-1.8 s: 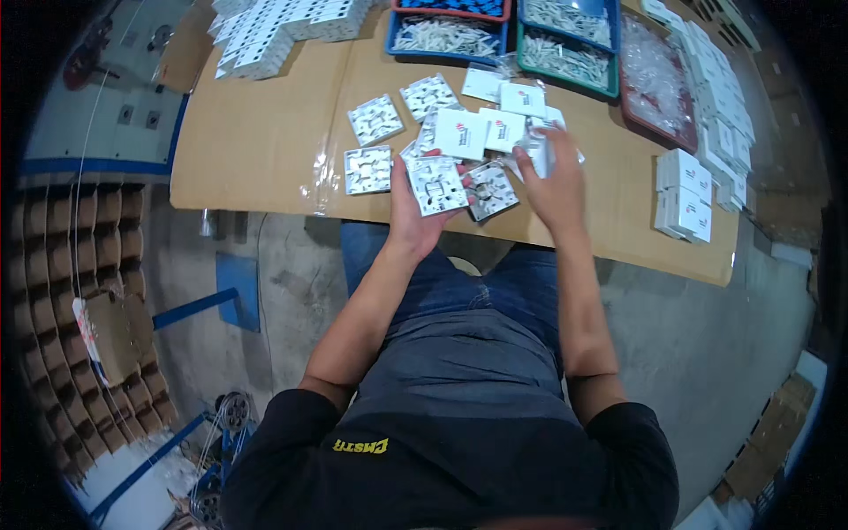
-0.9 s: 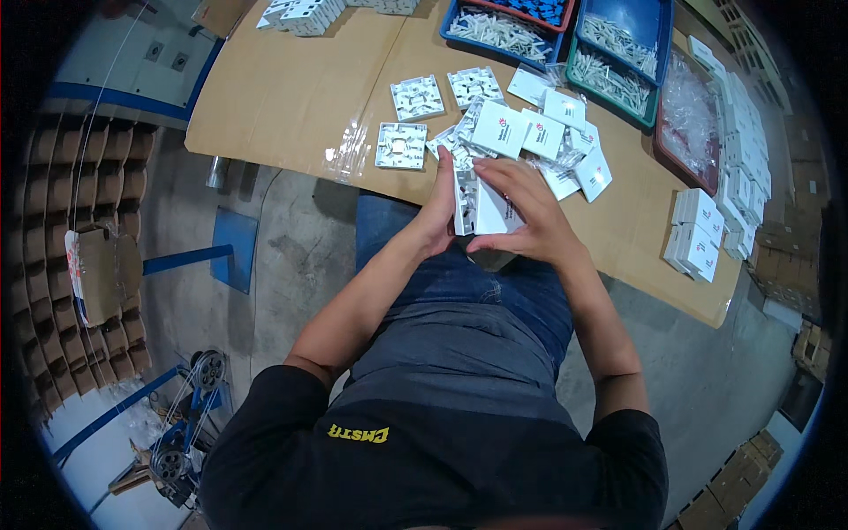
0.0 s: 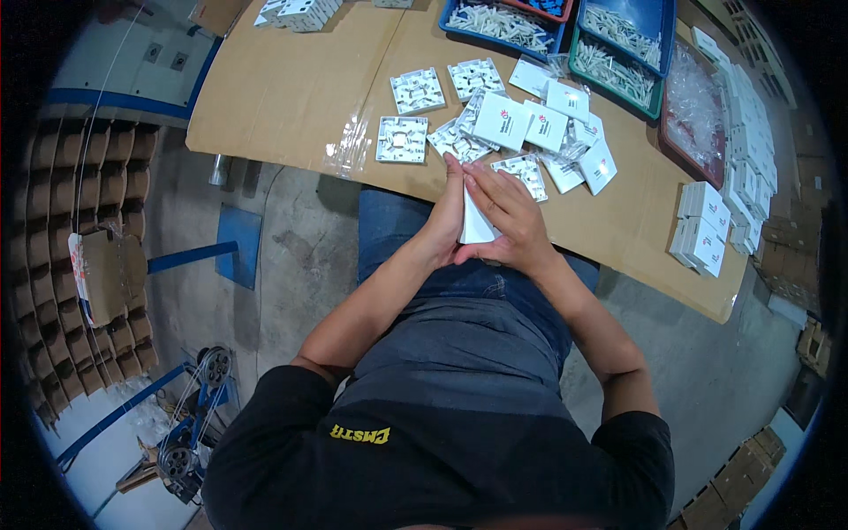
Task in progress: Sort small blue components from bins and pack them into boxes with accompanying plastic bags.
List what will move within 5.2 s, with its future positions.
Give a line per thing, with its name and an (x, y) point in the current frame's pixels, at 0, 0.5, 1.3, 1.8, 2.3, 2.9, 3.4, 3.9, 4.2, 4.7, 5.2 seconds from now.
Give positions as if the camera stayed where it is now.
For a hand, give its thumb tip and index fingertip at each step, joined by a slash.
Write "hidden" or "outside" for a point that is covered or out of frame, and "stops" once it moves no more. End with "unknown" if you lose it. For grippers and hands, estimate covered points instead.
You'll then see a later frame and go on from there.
white square cover with logo: (476, 217) (491, 168) (528, 198) (575, 209) (736, 237) (718, 218) stops
white square plastic base: (472, 115) (472, 115) (472, 115) (472, 115) (472, 115) (472, 115) (472, 115) (464, 109) (469, 107) (493, 140) (487, 151)
white square cover with logo: (502, 121) (502, 121) (502, 121) (502, 121) (502, 121) (502, 121) (502, 121) (495, 118) (493, 117) (528, 152) (511, 159)
left hand: (445, 150)/(497, 170) (461, 159)/(474, 145) (512, 198)/(514, 172) (559, 214)/(567, 158) (530, 249)/(538, 233) (535, 246)/(538, 230) (516, 203)/(512, 190) (464, 98)/(455, 96) (469, 89)/(465, 96) (482, 109)/(527, 126) (481, 115)/(518, 124)
right hand: (460, 245)/(468, 176) (499, 188)/(519, 158) (534, 210)/(538, 188) (576, 230)/(575, 214) (734, 241)/(744, 247) (717, 229)/(726, 233) (585, 181)/(606, 148) (499, 148)/(509, 101) (486, 144)/(483, 99) (503, 182)/(516, 122) (493, 196)/(502, 135)

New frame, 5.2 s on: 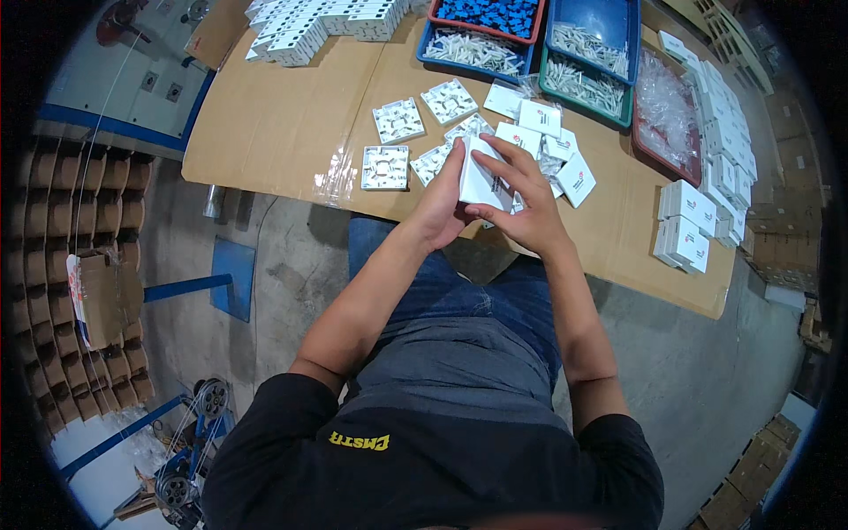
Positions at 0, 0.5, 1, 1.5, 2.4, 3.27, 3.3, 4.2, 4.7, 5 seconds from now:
white square plastic base: (465, 174) (472, 188) (496, 181) (518, 176) hidden hidden hidden hidden hidden hidden
white square cover with logo: (486, 179) (491, 192) (502, 211) (511, 196) (535, 260) (703, 254) (701, 250) stops
white square plastic base: (496, 199) (496, 199) (496, 199) (496, 199) (496, 199) (496, 199) (496, 199) (496, 199) (501, 199) (474, 204)
white square cover with logo: (519, 139) (519, 139) (519, 139) (519, 139) (519, 139) (519, 139) (519, 139) (514, 144) (519, 140) (497, 198)
left hand: (457, 139)/(493, 146) (493, 205)/(501, 195) (514, 235)/(518, 224) (504, 220)/(499, 190) (520, 228)/(526, 184) (505, 237)/(509, 228) (505, 238)/(508, 228) (460, 229)/(449, 211) (489, 225)/(478, 176) (477, 225)/(471, 180)
right hand: (472, 215)/(476, 156) (495, 184)/(491, 165) (516, 163)/(516, 183) (522, 199)/(525, 177) (520, 287)/(532, 215) (698, 245)/(707, 255) (698, 242)/(705, 253) (522, 169)/(521, 139) (524, 170)/(521, 127) (508, 226)/(493, 173)

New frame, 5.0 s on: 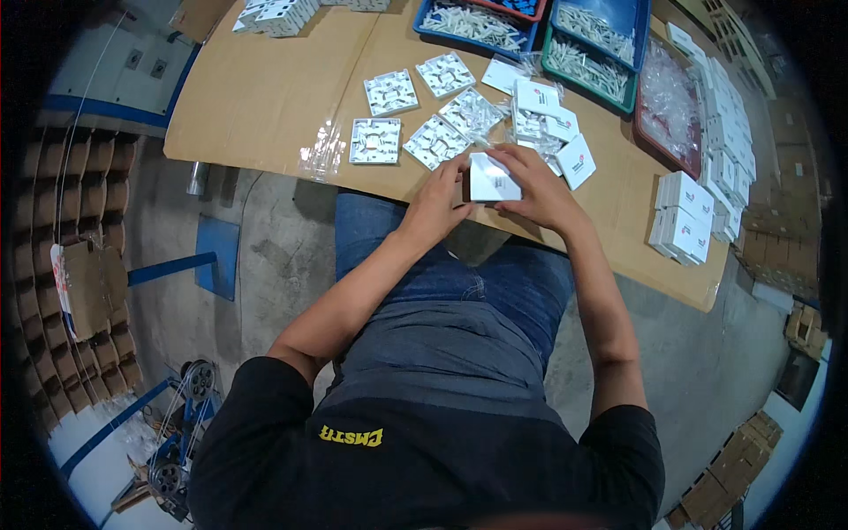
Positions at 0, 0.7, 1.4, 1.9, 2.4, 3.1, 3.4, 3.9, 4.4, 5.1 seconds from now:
white square plastic base: (469, 183) (487, 195) (476, 185) (474, 190) (468, 189) (496, 165) (508, 155) (502, 195) hidden hidden
white square cover with logo: (494, 178) (503, 184) (497, 192) (496, 192) (491, 196) (497, 204) (497, 179) (510, 202) (511, 249) (721, 218)
left hand: (471, 204)/(467, 158) (479, 149)/(517, 162) (470, 155)/(507, 167) (473, 156)/(511, 171) (487, 197)/(499, 185) (502, 220)/(506, 202) (488, 204)/(480, 169) (485, 209)/(487, 184) (500, 227)/(508, 174) (502, 247)/(512, 226)
right hand: (504, 208)/(491, 152) (498, 226)/(502, 164) (497, 224)/(496, 178) (495, 226)/(490, 181) (492, 231)/(492, 183) (512, 162)/(513, 171) (518, 182)/(522, 161) (507, 214)/(516, 185) (497, 278)/(496, 208) (706, 211)/(720, 221)

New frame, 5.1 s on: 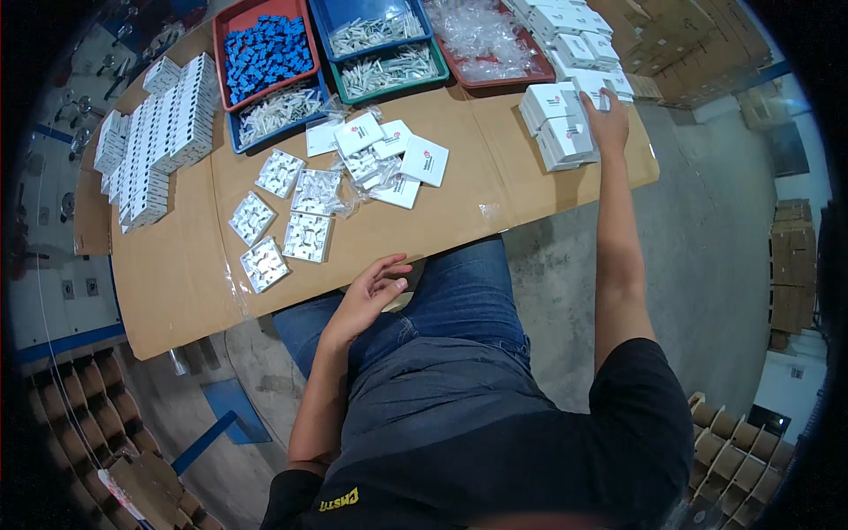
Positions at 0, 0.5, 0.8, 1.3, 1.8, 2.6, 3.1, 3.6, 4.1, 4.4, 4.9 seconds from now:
white square plastic base: (307, 237) (307, 237) (307, 237) (308, 234) (341, 255) (319, 265) (316, 274) (336, 261) (358, 248) (353, 257) (363, 248)
white square cover with logo: (424, 160) (424, 160) (423, 163) (424, 158) (399, 203) (307, 273) (311, 278) (314, 268) (333, 272) (322, 284) (334, 273)
left hand: (404, 282)/(405, 256) (391, 265)/(390, 249) (339, 239)/(333, 236) (327, 259)/(274, 242) (338, 286)/(316, 225) (294, 253)/(330, 224) (300, 255)/(334, 230) (333, 267)/(333, 240) (352, 283)/(334, 244) (344, 283)/(329, 255) (348, 265)/(342, 243)
right hand: (581, 95)/(603, 92) (568, 97)/(584, 88) (423, 185)/(425, 142) (424, 180)/(427, 134) (446, 179)/(382, 175) (348, 288)/(307, 243) (352, 291)/(307, 255) (342, 245)/(338, 208) (364, 273)/(347, 242) (361, 278)/(347, 245) (377, 268)/(365, 238)

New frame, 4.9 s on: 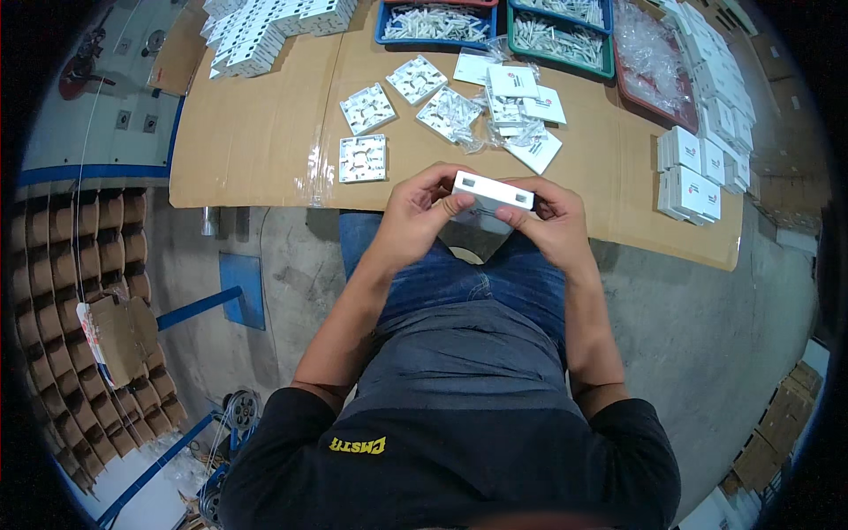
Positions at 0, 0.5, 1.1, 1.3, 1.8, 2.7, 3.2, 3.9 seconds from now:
white square cover with logo: (493, 200) (529, 257) (701, 150) (694, 149) stops
white square plastic base: (362, 159) (362, 159) (362, 159) (362, 159) (362, 158) (381, 169) (452, 169) (437, 174)
white square cover with logo: (513, 81) (513, 81) (513, 81) (513, 81) (513, 81) (518, 67) (518, 146) (455, 173)
left hand: (472, 198)/(473, 174) (508, 228)/(511, 205) (467, 195)/(478, 197) (457, 200)/(467, 200) (360, 155)/(364, 148) (368, 162)/(367, 147) (415, 142)/(451, 126) (424, 152)/(447, 124)
right hand: (500, 215)/(500, 181) (516, 288)/(512, 214) (683, 140)/(713, 160) (679, 140)/(704, 155) (684, 141)/(706, 147) (519, 88)/(518, 52) (545, 131)/(502, 110) (443, 202)/(447, 149)

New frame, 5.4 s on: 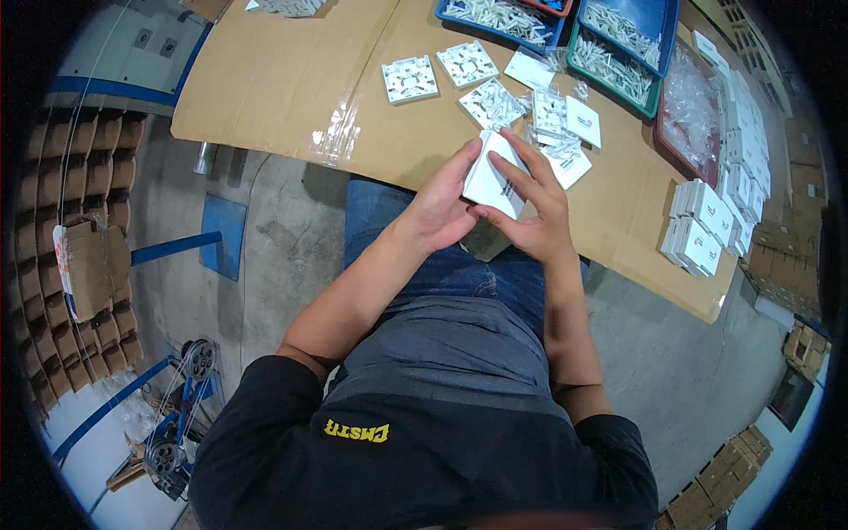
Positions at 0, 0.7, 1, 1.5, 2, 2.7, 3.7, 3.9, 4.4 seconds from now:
white square plastic base: (473, 170) (490, 157) (497, 151) (509, 143) (506, 171) hidden hidden hidden hidden
white square cover with logo: (498, 176) (501, 171) (512, 181) (505, 157) (508, 181) (504, 198) (710, 249) (713, 255) (718, 258)
left hand: (470, 142)/(504, 143) (491, 164)/(497, 144) (501, 192)/(504, 166) (481, 170)/(477, 137) (492, 192)/(490, 157) (502, 180)/(503, 149) (495, 198)/(498, 195) (499, 196)/(501, 191) (467, 109)/(451, 99)
right hand: (480, 211)/(491, 157) (490, 200)/(506, 145) (509, 181)/(514, 153) (527, 170)/(535, 144) (515, 197)/(524, 164) (514, 216)/(534, 155) (699, 243)/(712, 256) (704, 243)/(717, 254) (558, 120)/(596, 109)

